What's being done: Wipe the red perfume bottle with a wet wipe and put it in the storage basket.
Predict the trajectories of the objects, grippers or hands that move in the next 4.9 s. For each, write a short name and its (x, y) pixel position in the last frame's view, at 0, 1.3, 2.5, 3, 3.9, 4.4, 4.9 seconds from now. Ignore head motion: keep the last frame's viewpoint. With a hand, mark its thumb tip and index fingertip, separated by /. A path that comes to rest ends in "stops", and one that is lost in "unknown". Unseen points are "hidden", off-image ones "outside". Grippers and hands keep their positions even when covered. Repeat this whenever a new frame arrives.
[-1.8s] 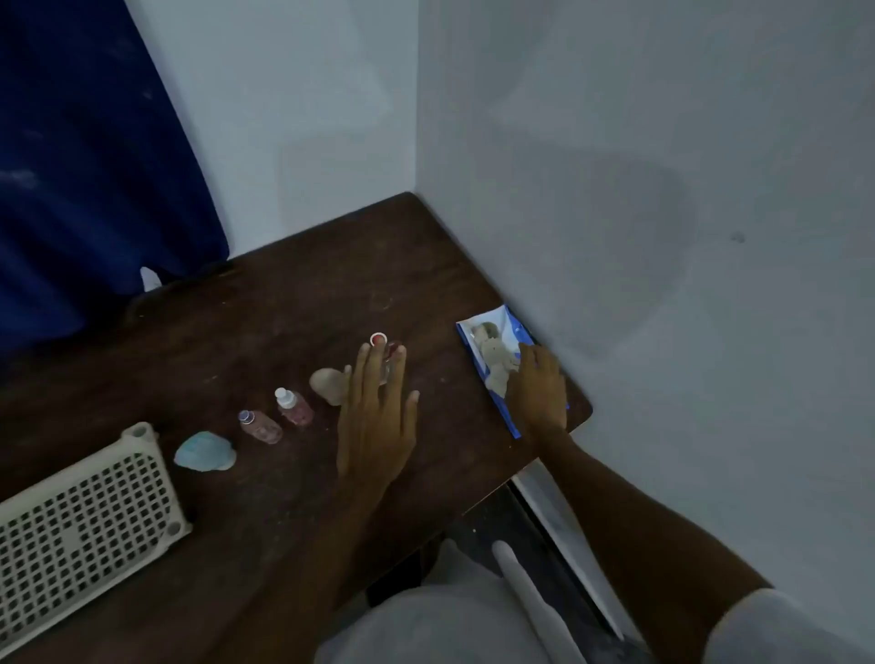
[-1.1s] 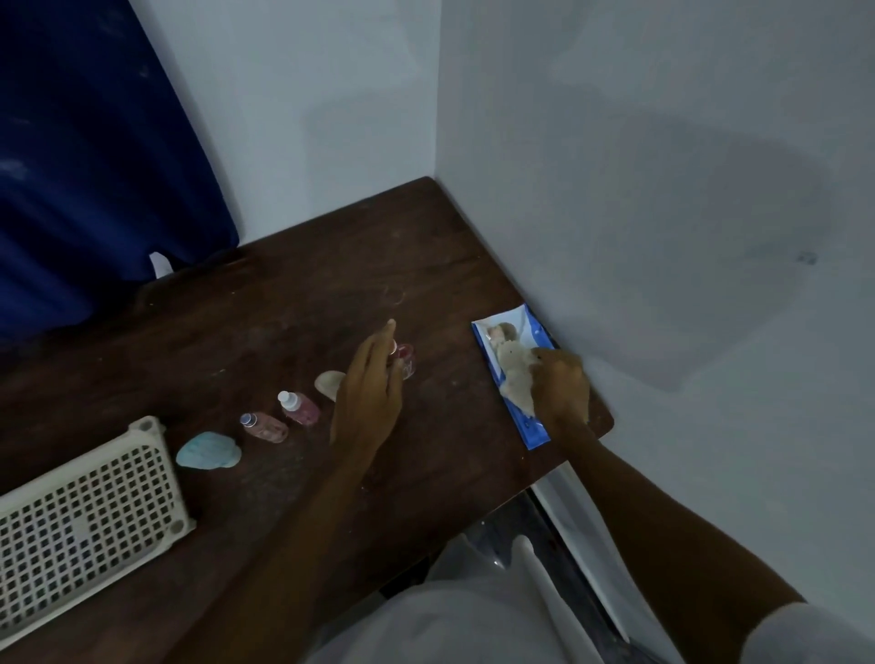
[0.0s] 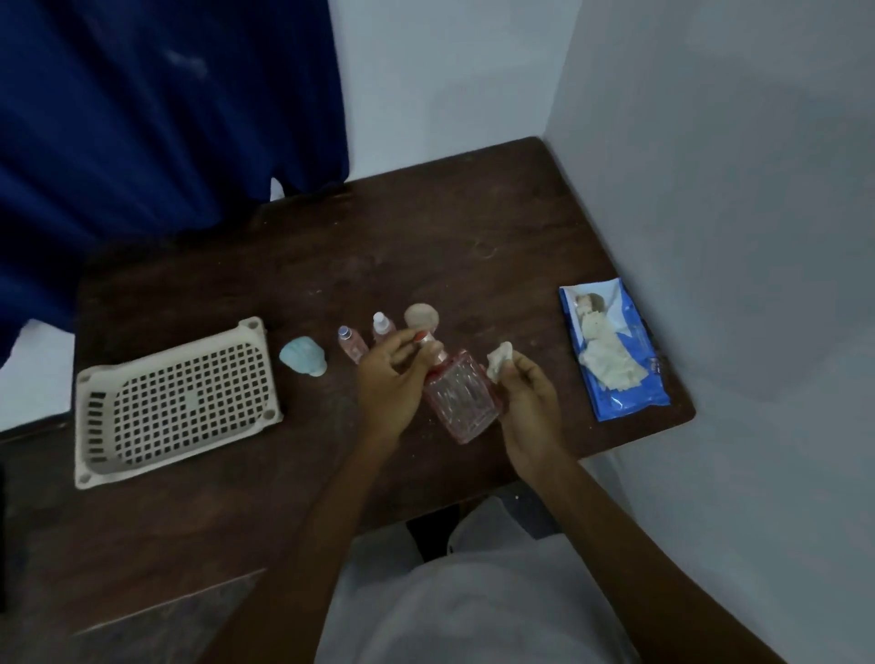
red perfume bottle: (459, 393) (386, 437) (376, 441) (385, 440) (390, 439) (387, 433) (378, 431)
white wet wipe: (499, 360) (392, 425) (363, 439) (387, 429) (404, 410) (380, 433) (361, 438)
left hand: (436, 343)/(429, 327) (379, 388)/(398, 396) (362, 397)/(390, 382) (361, 398)/(390, 381) (363, 397)/(391, 382) (363, 384)/(388, 380) (361, 385)/(385, 383)
right hand: (504, 364)/(499, 354) (401, 431)/(396, 416) (368, 444)/(367, 430) (388, 435)/(389, 416) (411, 412)/(405, 396) (386, 440)/(385, 425) (367, 446)/(367, 435)

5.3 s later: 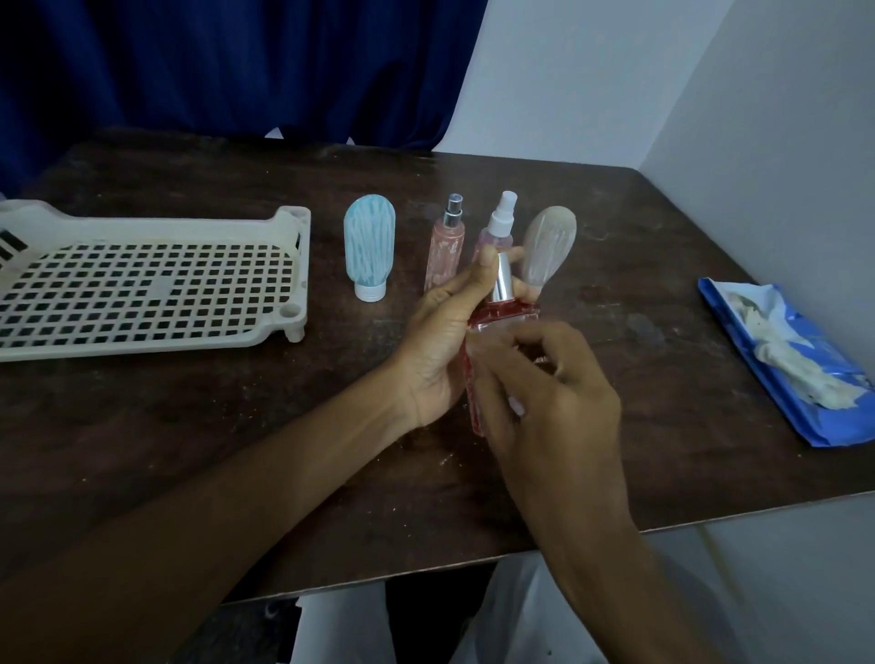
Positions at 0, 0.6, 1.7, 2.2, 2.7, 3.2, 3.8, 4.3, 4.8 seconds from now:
red perfume bottle: (492, 335) (505, 355) (495, 361) (494, 360) (496, 360) (502, 355) (500, 356) (497, 355) (502, 362)
white wet wipe: (473, 342) (495, 367) (512, 358) (520, 351) (523, 361) (505, 381) (497, 376) (503, 383) (538, 381)
left hand: (495, 254)/(529, 260) (501, 259)/(532, 268) (488, 257)/(514, 270) (485, 258)/(511, 245) (488, 257)/(510, 249) stops
right hand: (487, 355)/(484, 342) (508, 381)/(504, 359) (526, 367)/(521, 347) (530, 365)/(525, 339) (540, 370)/(533, 344) (518, 389)/(508, 369) (507, 390)/(504, 378) (513, 400)/(510, 383) (550, 394)/(544, 373)

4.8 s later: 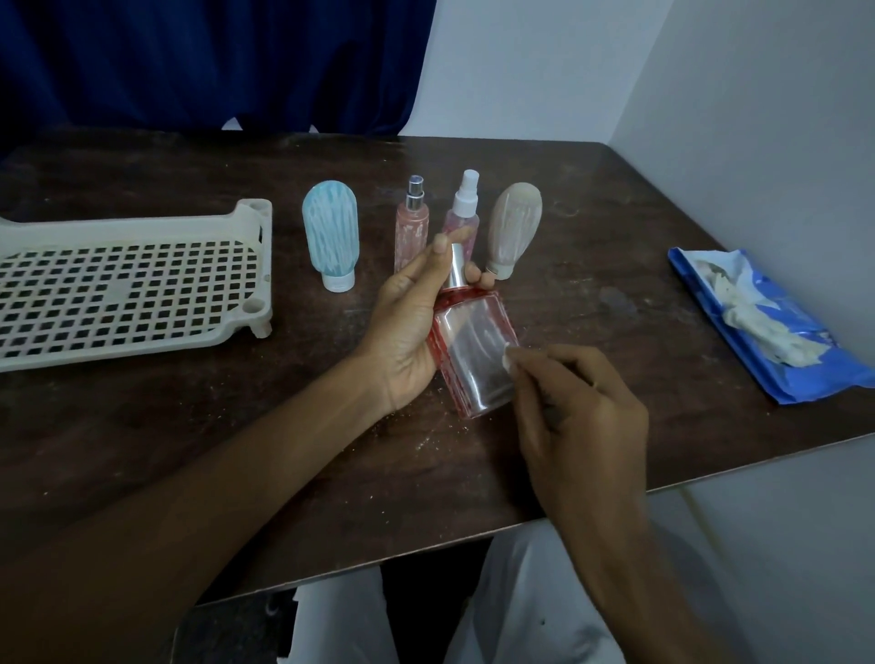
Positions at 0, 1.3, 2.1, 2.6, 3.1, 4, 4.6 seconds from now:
red perfume bottle: (474, 344) (490, 345) (517, 377) (524, 353) (515, 354) (469, 317) (454, 327)
white wet wipe: (509, 360) (532, 366) (565, 365) (556, 362) (554, 381) (471, 310) (455, 292)
left hand: (450, 241)/(476, 234) (508, 246)/(536, 223) (537, 291)/(540, 255) (505, 373)/(488, 296) (547, 277)/(522, 306) (493, 226)/(517, 266) (471, 229)/(503, 262)
right hand: (521, 371)/(514, 351) (526, 373)/(537, 341) (577, 356)/(571, 327) (562, 356)/(546, 329) (552, 385)/(547, 352) (498, 344)/(479, 309) (499, 314)/(462, 281)

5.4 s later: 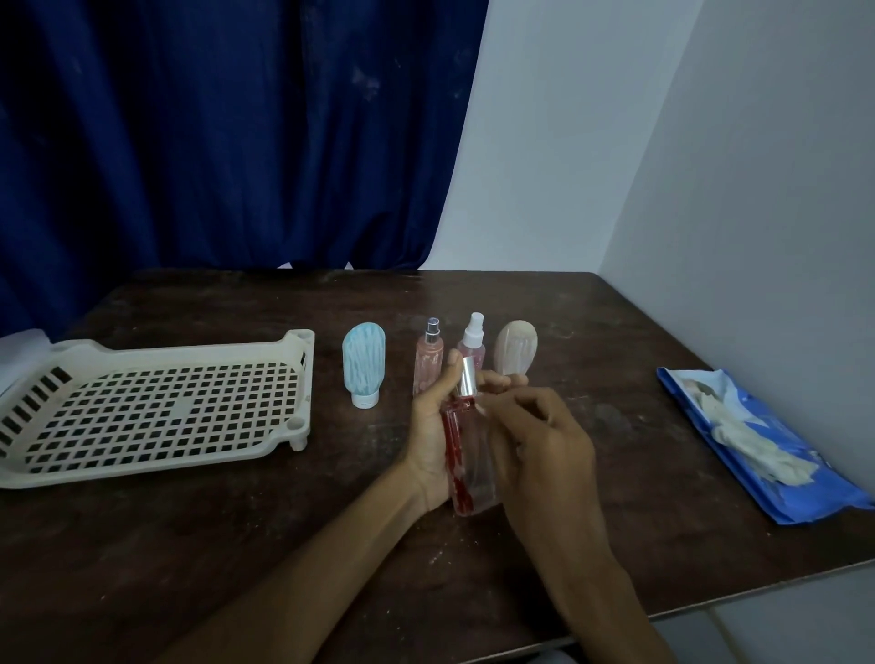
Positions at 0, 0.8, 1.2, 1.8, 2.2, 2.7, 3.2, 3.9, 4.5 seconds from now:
white wet wipe: (480, 407) (484, 404) (486, 408) (491, 412) (500, 412) hidden hidden (483, 414) hidden
left hand: (458, 358)/(503, 390) (480, 354)/(510, 391) (465, 355)/(508, 390) (463, 352)/(500, 390) (461, 356)/(500, 395) (462, 356)/(503, 392) (463, 356)/(502, 392) (451, 355)/(495, 390) (451, 355)/(491, 389)
right hand: (487, 425)/(477, 401) (493, 421)/(480, 392) (493, 418)/(478, 390) (509, 438)/(493, 417) (511, 420)/(502, 407) (504, 414)/(496, 393) (492, 417)/(484, 400) (497, 425)/(489, 416) (470, 447)/(462, 434)

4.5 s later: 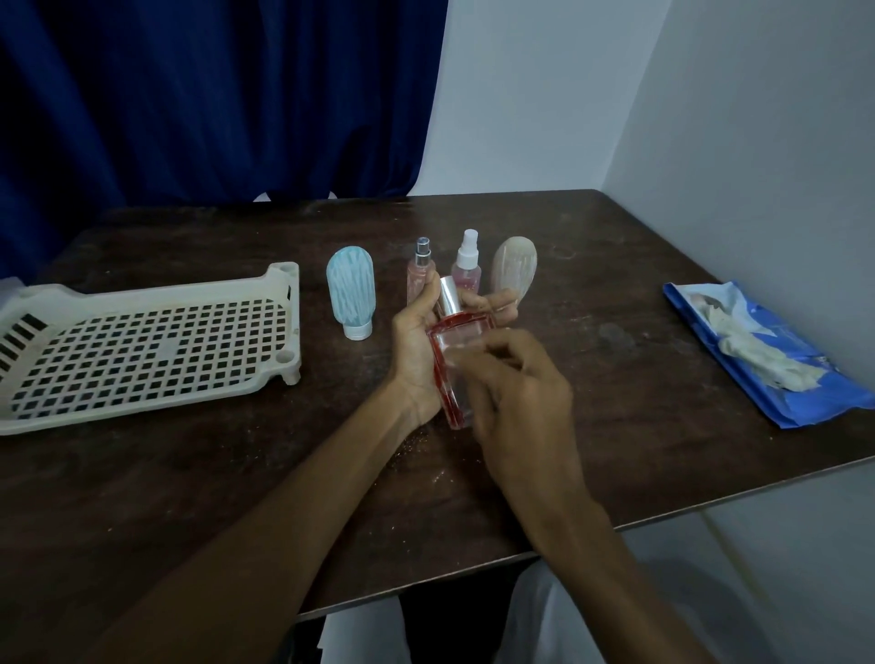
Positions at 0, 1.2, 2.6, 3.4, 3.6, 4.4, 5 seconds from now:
red perfume bottle: (457, 359) (463, 363) (469, 364) (465, 366) (462, 365) (464, 362) (486, 381)
white wet wipe: hidden (473, 403) (517, 380) (513, 376) (487, 334) (481, 387) (566, 383)
left hand: (442, 276)/(487, 309) (442, 276)/(485, 311) (444, 274)/(497, 308) (438, 273)/(494, 300) (441, 272)/(492, 310) (463, 278)/(489, 306) (514, 350)/(495, 345)
right hand: (466, 368)/(458, 356) (495, 420)/(480, 397) (526, 379)/(514, 360) (518, 371)/(506, 358) (496, 337)/(490, 317) (497, 391)/(489, 370) (575, 378)/(574, 360)

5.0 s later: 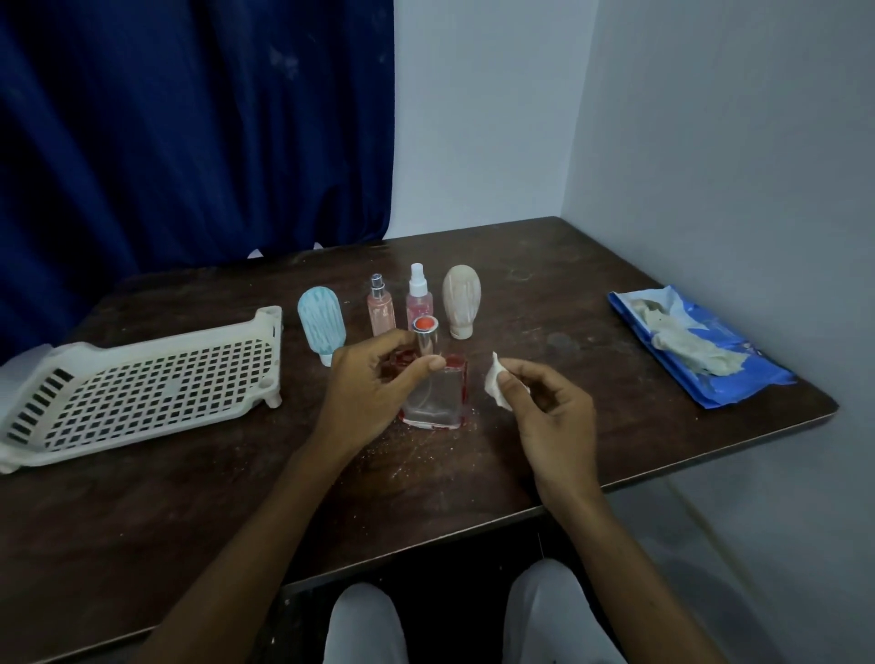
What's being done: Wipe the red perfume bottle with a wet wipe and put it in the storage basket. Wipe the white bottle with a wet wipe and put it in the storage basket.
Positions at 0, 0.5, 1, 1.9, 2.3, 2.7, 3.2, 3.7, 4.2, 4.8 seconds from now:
red perfume bottle: (435, 389) (400, 353) hidden hidden (52, 380) stops
white wet wipe: (498, 382) (508, 397) hidden hidden (462, 397) (469, 396) (487, 387) (544, 366) (487, 395) (479, 394)
white squeeze bottle: (461, 300) (461, 300) (461, 300) (461, 300) (461, 300) (461, 300) (462, 302) (472, 356) (453, 382) (447, 376)
left hand: (440, 356)/(432, 355) (401, 369)/(378, 316) unknown
right hand: (505, 377)/(502, 362) (514, 393)/(508, 378) unknown

